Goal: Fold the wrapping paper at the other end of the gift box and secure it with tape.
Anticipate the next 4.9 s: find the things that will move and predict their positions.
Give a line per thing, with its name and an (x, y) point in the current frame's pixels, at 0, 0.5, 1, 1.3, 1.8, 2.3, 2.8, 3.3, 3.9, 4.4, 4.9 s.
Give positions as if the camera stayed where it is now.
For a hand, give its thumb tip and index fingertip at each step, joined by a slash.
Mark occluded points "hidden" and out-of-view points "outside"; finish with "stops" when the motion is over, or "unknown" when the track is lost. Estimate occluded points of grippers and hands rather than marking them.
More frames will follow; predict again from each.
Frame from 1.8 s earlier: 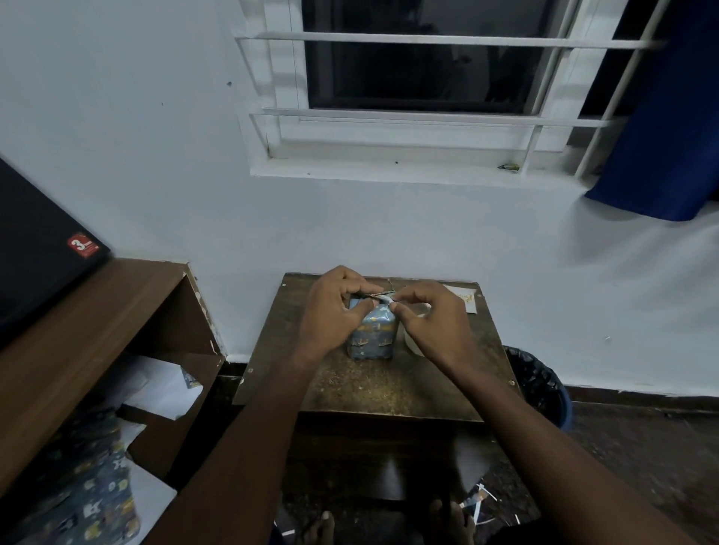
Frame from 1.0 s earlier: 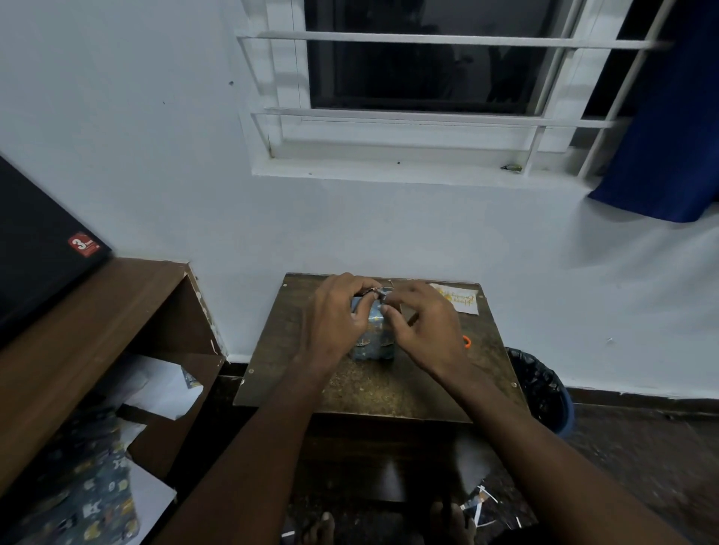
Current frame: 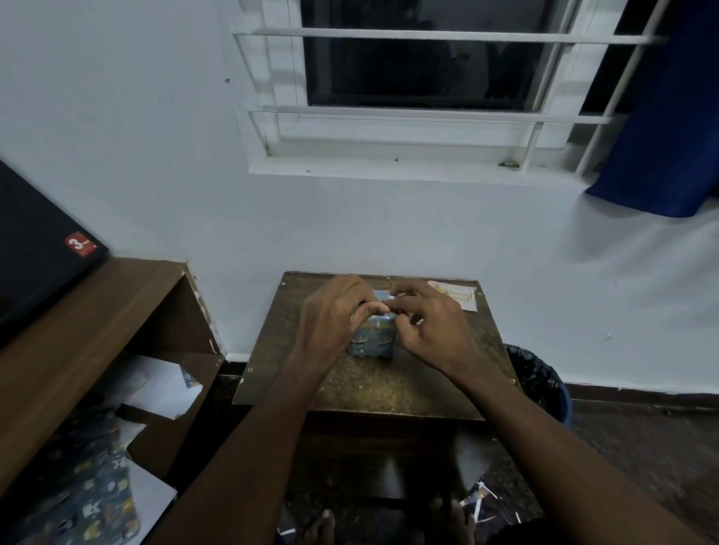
left hand: (384, 303)/(367, 303) (378, 291)/(360, 305) (361, 290)/(373, 283) (379, 295)/(379, 279) (373, 289)/(377, 278) (369, 291)/(379, 285) (369, 299)/(379, 293) (375, 295)/(380, 281) (374, 296)/(379, 284) (375, 306)/(378, 302) (374, 309)/(377, 303)
right hand: (403, 314)/(384, 307) (392, 325)/(376, 299) (390, 312)/(392, 295) (395, 304)/(395, 291) (393, 297)/(392, 293) (395, 296)/(392, 282) (397, 296)/(391, 289) (391, 293)/(394, 292) (397, 295)/(389, 293) (412, 309)/(391, 302) (385, 323)/(374, 296)

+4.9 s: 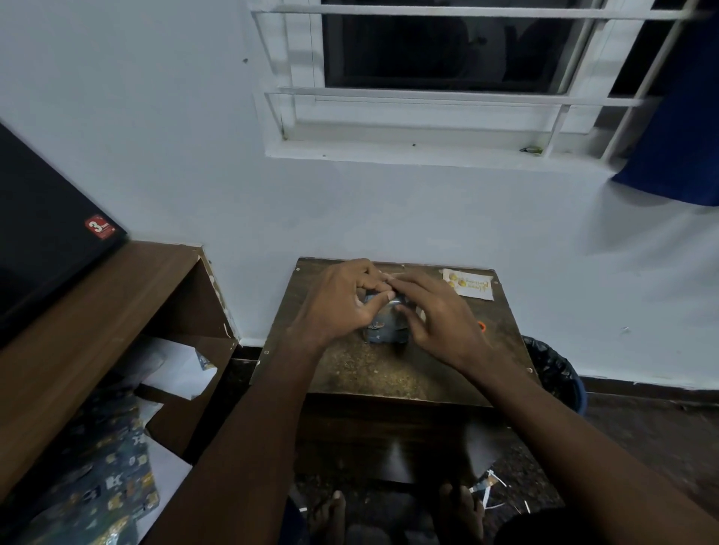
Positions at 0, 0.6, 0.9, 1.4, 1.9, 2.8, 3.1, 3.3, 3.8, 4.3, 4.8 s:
gift box in blue patterned wrapping paper: (385, 318) (386, 316) (388, 315) (399, 331) (398, 328) (399, 325) (396, 326) (393, 325) (397, 320) (393, 325) (399, 315)
roll of clear tape: hidden hidden hidden hidden (451, 322) (456, 307) (448, 311) (442, 313) (452, 310) (440, 298) (451, 295)
left hand: (391, 294)/(394, 289) (379, 287)/(385, 276) (380, 285)/(388, 278) (408, 268)/(438, 250) (425, 269)/(448, 264) (452, 275)/(456, 272) (450, 270)/(449, 268) (442, 258)/(448, 258) (448, 278)/(446, 270) (440, 265)/(442, 264) (433, 250)/(435, 249)
right hand: (402, 309)/(391, 281) (407, 307)/(397, 293) (405, 307)/(398, 295) (412, 309)/(405, 308) (450, 316)/(445, 311) (461, 286)/(449, 289) (457, 292)/(442, 295) (452, 291)/(435, 292) (459, 286)/(442, 285) (441, 301)/(439, 294) (450, 280)/(436, 264)

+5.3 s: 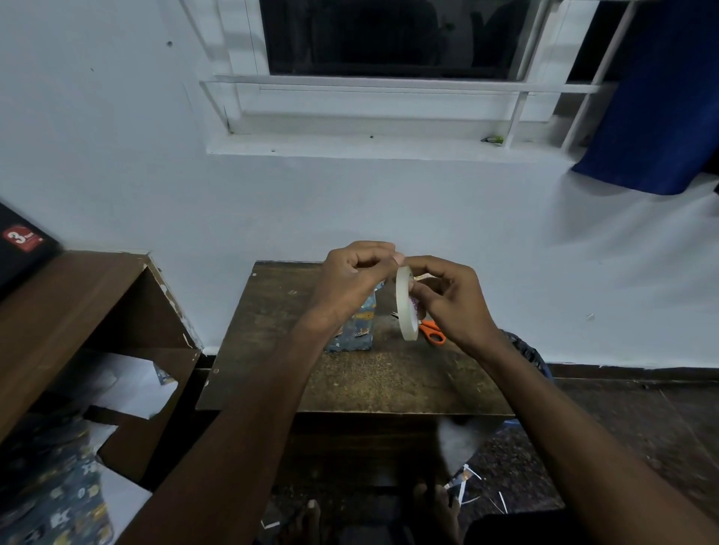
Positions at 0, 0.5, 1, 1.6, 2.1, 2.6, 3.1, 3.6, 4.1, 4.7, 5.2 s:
roll of clear tape: (407, 302) (404, 320) (394, 329) (396, 326) (395, 321) (399, 321) (397, 320) (395, 322) (393, 317) (407, 317) (400, 339)
orange-handled scissors: (427, 329) (427, 329) (427, 329) (424, 334) (448, 306) (433, 300) (433, 295) (428, 333) (431, 338) (431, 338) hidden
left hand: (397, 258)/(400, 256) (392, 257)/(393, 254) (409, 294)/(408, 273) (387, 289)/(409, 274) (380, 288)/(408, 270) (384, 292)/(413, 268) (400, 294)/(407, 254) (404, 295)/(402, 251) (410, 287)/(392, 235) (381, 232)/(367, 219) (318, 217)/(351, 216)
right hand: (411, 280)/(398, 265) (409, 302)/(394, 295) (437, 319)/(424, 316) (428, 336)/(436, 316) (465, 326)/(450, 311) (443, 320)/(430, 300) (438, 313)/(429, 293) (433, 329)/(436, 323) (401, 300)/(404, 310) (411, 326)/(412, 316) (352, 317)/(353, 279)

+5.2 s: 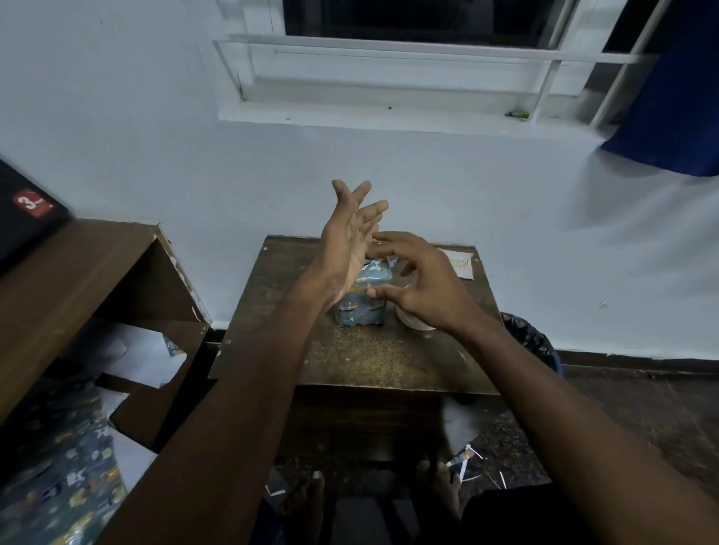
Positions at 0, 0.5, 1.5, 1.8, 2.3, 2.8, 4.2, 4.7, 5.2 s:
gift box in blue patterned wrapping paper: (364, 297) (358, 290) (360, 291) (359, 290) (358, 292) (360, 293) (373, 312) (372, 306) (370, 305)
roll of clear tape: (416, 316) hidden hidden hidden hidden hidden (419, 294) (430, 277) (421, 296)
left hand: (337, 186)/(369, 189) (302, 195)/(357, 230) (335, 214)/(357, 258) (334, 215)/(355, 261) (350, 234)/(359, 260) (354, 257)/(357, 245) (419, 256)/(422, 258) (430, 246)/(430, 256) (427, 251)/(424, 255)
right hand: (368, 292)/(370, 253) (380, 284)/(371, 265) (380, 287)/(370, 268) (380, 287)/(367, 265) (382, 287)/(356, 263) (385, 284)/(356, 270) (430, 307)/(429, 303) (446, 278)/(442, 278) (433, 279)/(425, 280)

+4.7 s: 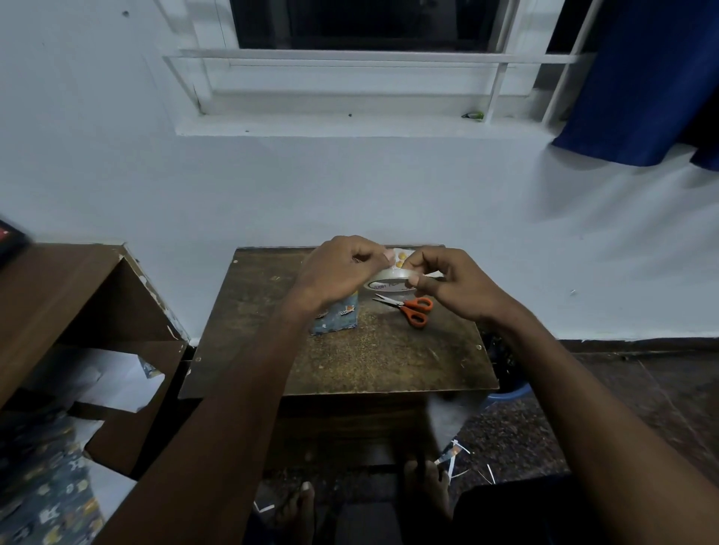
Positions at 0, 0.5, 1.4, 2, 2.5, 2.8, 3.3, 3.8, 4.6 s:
roll of clear tape: (392, 280) (385, 299) (375, 308) (373, 305) (375, 305) (376, 306) (370, 307) (370, 313) (391, 295)
orange-handled scissors: (409, 308) (409, 308) (406, 309) (420, 288) (410, 285) (410, 282) (417, 298) (401, 316) (401, 316)
left hand: (392, 249)/(393, 259) (389, 254)/(387, 258) (387, 273)/(387, 255) (365, 263)/(390, 258) (371, 258)/(393, 254) (369, 254)/(391, 255) (383, 278)/(376, 232) (382, 277)/(379, 233) (355, 216)/(345, 193)
right hand: (411, 279)/(407, 279) (399, 281)/(391, 282) (411, 312)/(417, 304) (438, 300)/(421, 289) (427, 303)/(408, 283) (425, 299)/(406, 277) (426, 302)/(424, 293) (381, 292)/(381, 295) (398, 299)/(393, 288)

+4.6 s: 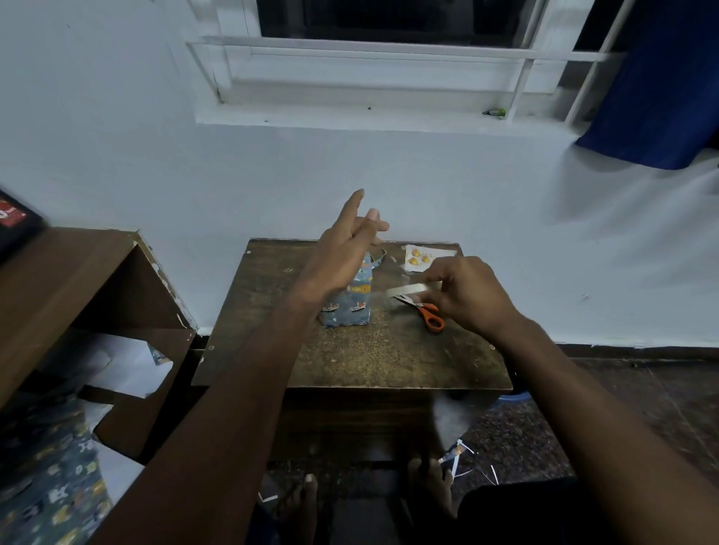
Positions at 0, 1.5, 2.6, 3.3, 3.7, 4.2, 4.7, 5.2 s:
roll of clear tape: (408, 291) (402, 310) (402, 310) (403, 304) (411, 286) (405, 286) (403, 301) (391, 299)
left hand: (375, 210)/(364, 187) (311, 229)/(351, 256) (322, 238)/(327, 223) (370, 229)/(386, 221) (392, 249)/(401, 249) (416, 257)/(412, 254) (401, 236)/(400, 239) (404, 271)/(404, 250)
right hand: (414, 295)/(409, 284) (356, 264)/(362, 269) (366, 282)/(373, 263) (409, 330)/(413, 323) (429, 279)/(426, 281) (422, 278)/(420, 276) (407, 284)/(414, 297) (432, 309)/(427, 300)

